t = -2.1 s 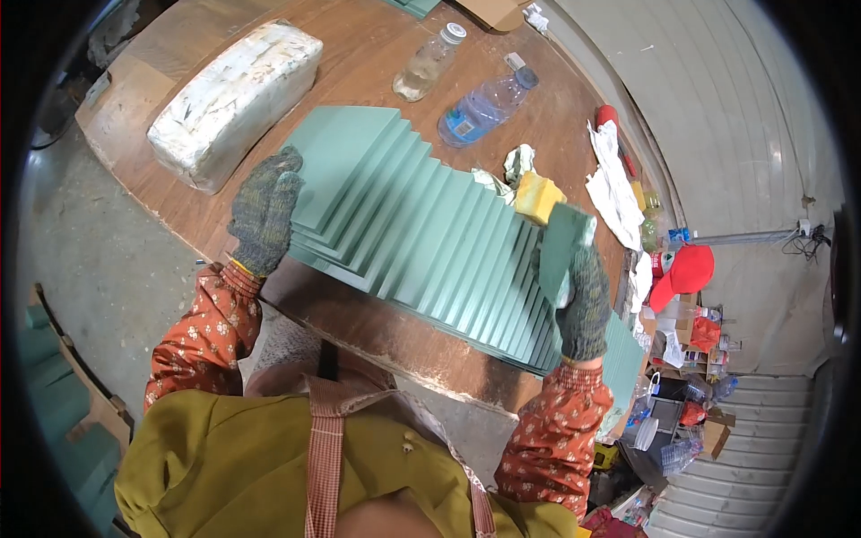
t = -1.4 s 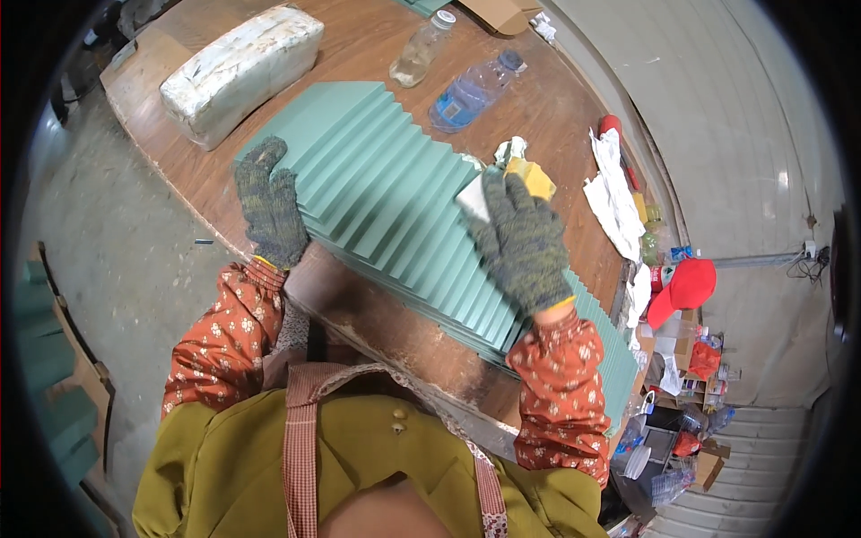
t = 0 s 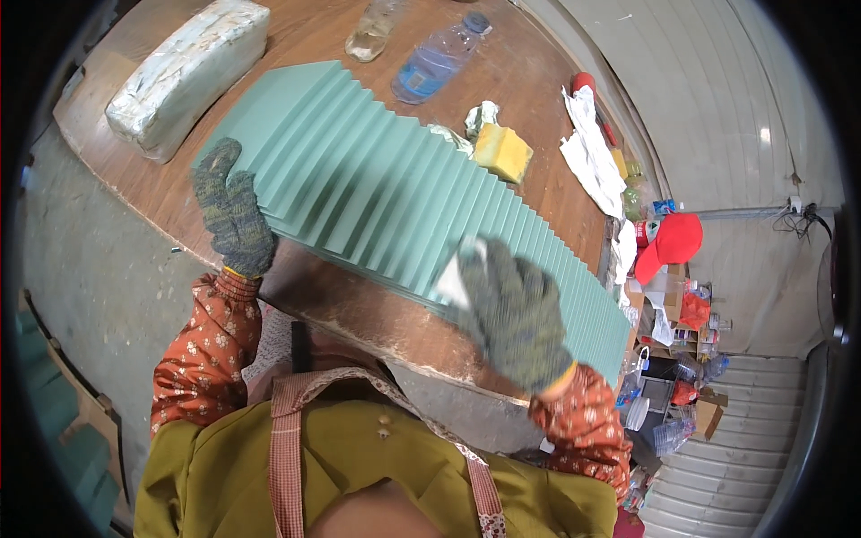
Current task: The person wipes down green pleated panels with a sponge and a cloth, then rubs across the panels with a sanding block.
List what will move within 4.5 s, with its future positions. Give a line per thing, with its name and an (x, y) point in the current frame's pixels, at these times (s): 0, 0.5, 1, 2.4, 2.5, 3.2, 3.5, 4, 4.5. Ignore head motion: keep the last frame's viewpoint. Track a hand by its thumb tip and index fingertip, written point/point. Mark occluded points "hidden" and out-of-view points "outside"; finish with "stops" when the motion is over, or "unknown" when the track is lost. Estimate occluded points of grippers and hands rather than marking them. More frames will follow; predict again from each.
white and green sanding block: (464, 280) (506, 179) (527, 264) (468, 257) (501, 193) (510, 187) (477, 283) (490, 303) (509, 237)
left hand: (246, 175)/(241, 148) (243, 173)/(240, 146) (245, 173)/(238, 146) (325, 270)/(335, 241) (327, 269)/(337, 241) (322, 274)/(336, 249) (320, 273)/(334, 245) (320, 270)/(331, 243) (317, 269)/(327, 241)
right hand: (464, 301)/(480, 243) (498, 208)/(517, 160) (530, 276)/(524, 238) (442, 265)/(503, 239) (472, 208)/(526, 196) (486, 195)/(530, 196) (454, 280)/(504, 261) (464, 308)/(515, 287) (492, 252)/(534, 233)

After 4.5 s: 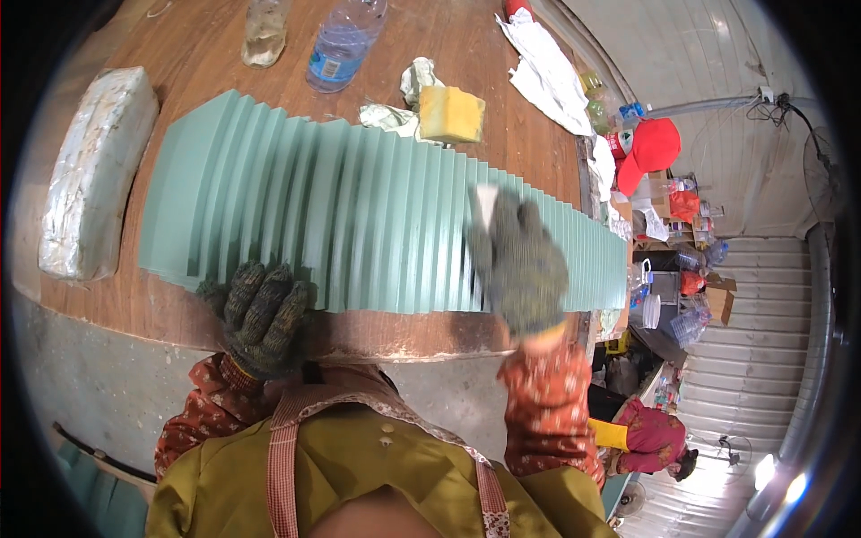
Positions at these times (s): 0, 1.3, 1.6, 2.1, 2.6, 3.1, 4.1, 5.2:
white and green sanding block: (491, 210) (492, 159) (481, 212) (483, 274) (483, 334) (461, 208) (584, 272) (521, 188)
left hand: (306, 315)/(305, 286) (309, 317)/(306, 287) (308, 321)/(302, 292) (310, 314)/(308, 286) (308, 306)/(311, 280) (316, 311)/(317, 282) (304, 313)/(308, 283) (368, 121)/(338, 115)
right hand: (478, 232)/(517, 197) (480, 180)/(514, 158) (461, 222)/(503, 186) (466, 287)/(505, 243) (464, 350)/(511, 302) (464, 244)/(480, 190) (583, 310)/(585, 273) (505, 216)/(526, 181)

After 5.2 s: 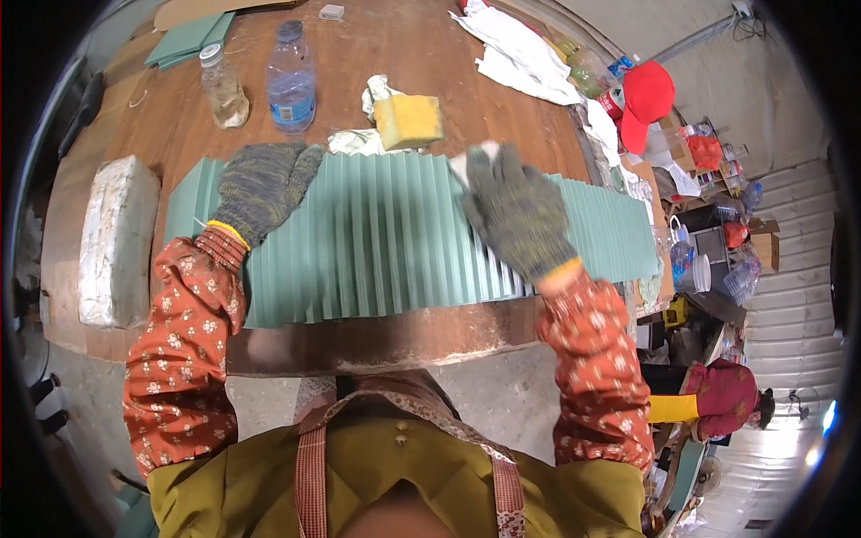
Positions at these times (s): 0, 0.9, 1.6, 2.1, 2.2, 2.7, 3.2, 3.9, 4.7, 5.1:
white and green sanding block: (475, 169) (541, 280) (555, 235) (528, 198) (511, 193) (467, 152) (486, 174) (477, 118) (468, 111) (502, 148)
right hand: (467, 202)/(478, 161) (549, 285)/(549, 259) (564, 232)/(554, 212) (524, 208)/(542, 194) (505, 210)/(532, 192) (452, 174)/(479, 143) (470, 197)/(499, 171) (471, 125)/(491, 116) (461, 116)/(477, 105) (493, 160)/(513, 142)

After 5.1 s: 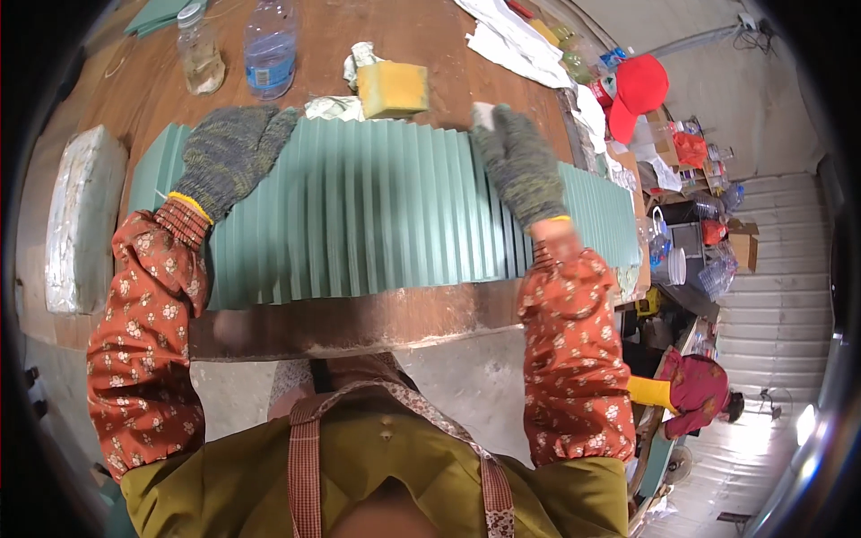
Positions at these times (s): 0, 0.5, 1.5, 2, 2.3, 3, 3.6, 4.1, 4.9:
white and green sanding block: (488, 122) (530, 276) (535, 294) (499, 104) (532, 198) (526, 124) (544, 133) (569, 243) (575, 230)
left hand: (279, 128)/(267, 119) (277, 132)/(259, 128) (270, 137)/(260, 122) (248, 150)/(262, 124) (243, 149)/(257, 123) (253, 144)/(255, 124) (248, 137)/(247, 125) (235, 148)/(242, 130) (234, 150)/(244, 126)
right hand: (478, 135)/(500, 117) (508, 306)/(540, 264) (509, 319)/(549, 281) (496, 116)/(510, 101) (520, 222)/(539, 190) (524, 145)/(535, 128) (542, 153)/(553, 136) (554, 263)/(567, 231) (566, 251)/(579, 226)

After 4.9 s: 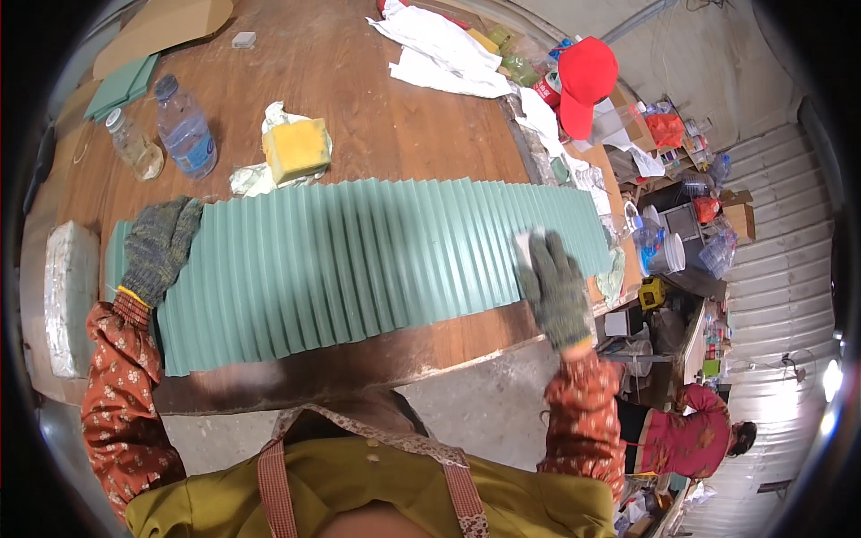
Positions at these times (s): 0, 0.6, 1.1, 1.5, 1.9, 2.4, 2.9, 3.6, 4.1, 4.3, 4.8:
white and green sanding block: (531, 250) (550, 281) (534, 212) (540, 173) (570, 286) (532, 181) (559, 263) (553, 296) (540, 230) (551, 303) (469, 159)
left hand: (184, 224)/(189, 201) (171, 231)/(181, 208) (154, 238)/(164, 211) (160, 233)/(171, 209) (156, 238)/(165, 210) (149, 239)/(160, 212) (178, 221)/(178, 208) (169, 227)/(172, 209) (180, 222)/(182, 202) (183, 225)/(188, 203) (189, 226)/(196, 202)
right hand: (524, 274)/(536, 245) (538, 299)/(548, 268) (528, 227)/(539, 201) (535, 192)/(546, 173) (557, 296)/(575, 267) (529, 197)/(539, 178) (549, 286)/(563, 255) (536, 309)/(554, 276) (531, 248)/(545, 222) (539, 315)/(560, 285) (465, 176)/(477, 159)

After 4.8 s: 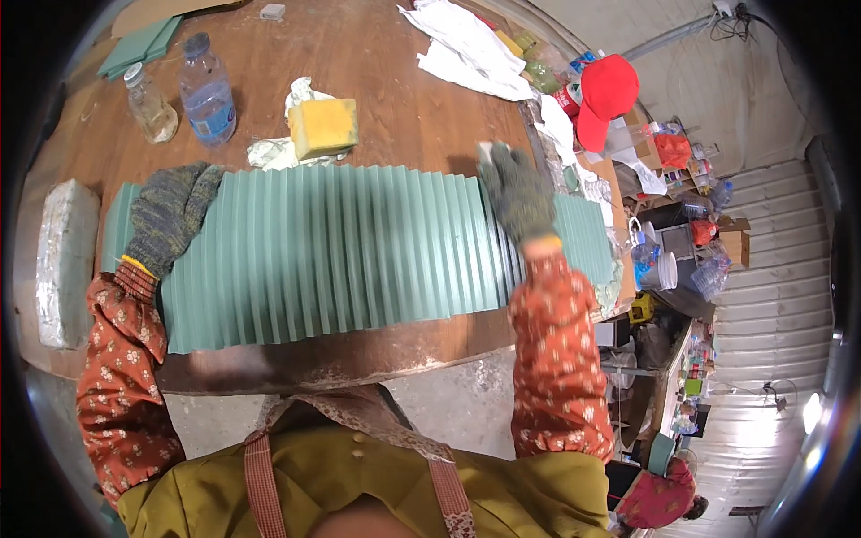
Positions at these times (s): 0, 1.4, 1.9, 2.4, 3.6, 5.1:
white and green sanding block: (492, 159) (451, 169) (452, 153) (452, 274) (395, 122) (327, 132)
left hand: (199, 196)/(208, 171) (203, 191)/(210, 168) (223, 175)/(209, 173) (221, 178)/(212, 168) (230, 169)/(220, 175) (231, 167)/(228, 153)
right hand: (487, 175)/(499, 160) (444, 190)/(456, 162) (440, 177)/(460, 158) (431, 294)/(453, 252) (390, 153)/(401, 126) (325, 159)/(344, 130)

